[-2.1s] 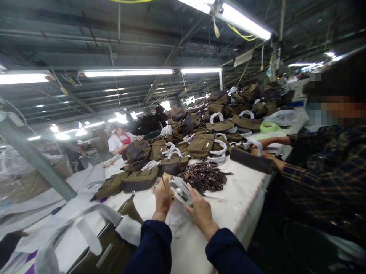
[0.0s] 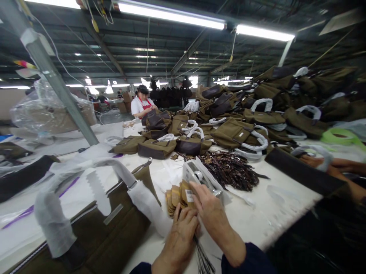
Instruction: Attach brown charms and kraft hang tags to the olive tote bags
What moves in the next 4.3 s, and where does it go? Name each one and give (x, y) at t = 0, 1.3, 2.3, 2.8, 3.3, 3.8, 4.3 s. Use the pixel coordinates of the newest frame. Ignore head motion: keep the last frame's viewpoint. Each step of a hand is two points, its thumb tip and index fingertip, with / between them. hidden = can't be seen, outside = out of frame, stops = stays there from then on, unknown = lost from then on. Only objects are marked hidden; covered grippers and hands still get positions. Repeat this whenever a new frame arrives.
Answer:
bundle of kraft hang tags: (181, 198) (173, 194) (172, 193) (175, 193) (174, 193) (179, 199) (179, 199)
single kraft hang tag: hidden hidden hidden hidden hidden (170, 195) (171, 204)
grey tape dispenser: (203, 183) (203, 183) (203, 183) (203, 183) (199, 187) (201, 193) (204, 203)
left hand: (199, 223)/(205, 220) (196, 215)/(202, 204) (195, 217)/(198, 218) (197, 223)/(201, 215) (188, 221)/(198, 207) (170, 204)/(171, 192) (169, 184)/(176, 190)
right hand: (196, 195)/(190, 182) (178, 197)/(177, 198) (182, 189)/(182, 191) (193, 199)/(185, 191) (195, 183)/(186, 177) (193, 181)/(181, 169) (193, 184)/(178, 173)

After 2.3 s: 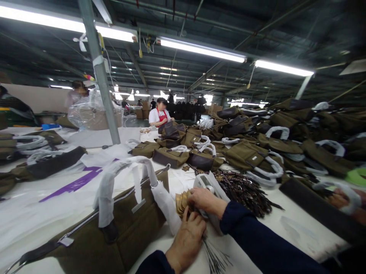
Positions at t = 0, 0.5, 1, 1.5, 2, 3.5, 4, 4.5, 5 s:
bundle of kraft hang tags: (183, 202) (186, 202) (186, 203) (190, 209) stops
single kraft hang tag: hidden hidden hidden (188, 201) (191, 207) (136, 269) outside outside outside
grey tape dispenser: (210, 193) (210, 193) (212, 201) (217, 204) (223, 211) (231, 257) stops
left hand: (205, 230)/(208, 232) (207, 236)/(212, 229) (197, 233)/(209, 220) (188, 208)/(189, 198) (192, 189)/(196, 197) (87, 217)/(97, 212) (99, 213)/(108, 215) (77, 237)/(89, 241) (89, 253)/(94, 254)
right hand: (194, 200)/(193, 202) (203, 212)/(196, 203) (208, 196)/(200, 189) (210, 192)/(200, 180) (211, 195)/(199, 181) (137, 214)/(139, 221) (121, 215)/(122, 219) (102, 249)/(106, 256) (98, 261)/(110, 246)

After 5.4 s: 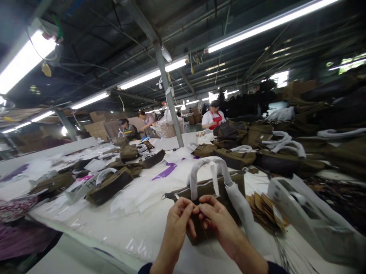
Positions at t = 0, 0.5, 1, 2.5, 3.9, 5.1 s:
single kraft hang tag: (197, 226) (200, 230) (202, 225) (203, 222) (203, 212) (195, 210)
left hand: (195, 204)/(195, 210) (196, 205)/(201, 211) (200, 206)/(201, 213) (201, 207)/(200, 213) (196, 199)/(196, 203) (193, 194)/(194, 199)
right hand: (202, 206)/(202, 202) (204, 202)/(204, 199) (205, 202)/(205, 199) (212, 201)/(212, 198) (197, 194)/(196, 196) (201, 197)/(201, 203)

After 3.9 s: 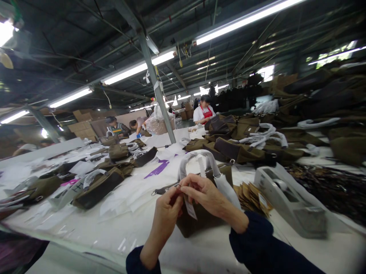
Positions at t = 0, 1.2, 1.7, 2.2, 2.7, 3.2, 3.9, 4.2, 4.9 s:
single kraft hang tag: (190, 206) (182, 205) hidden hidden hidden (186, 212) (189, 214) (205, 216) (208, 219)
olive tote bag with wrapped handles: (200, 207) (200, 207) (200, 207) (200, 207) (200, 207) (200, 207) (200, 207) (200, 207) (210, 210)
left hand: (184, 194)/(184, 198) (181, 189)/(182, 194) (181, 190)/(182, 196) (182, 189)/(183, 196) (184, 190)/(186, 196) (183, 189)/(188, 200) (188, 192)/(191, 205) (183, 182)/(178, 181) (191, 151)/(187, 154)
right hand: (184, 189)/(183, 191) (189, 192)/(188, 197) (189, 193)/(189, 197) (188, 192)/(189, 198) (188, 190)/(187, 196) (190, 192)/(190, 197) (191, 195)/(191, 200) (214, 197)/(209, 193) (250, 247)/(244, 250)

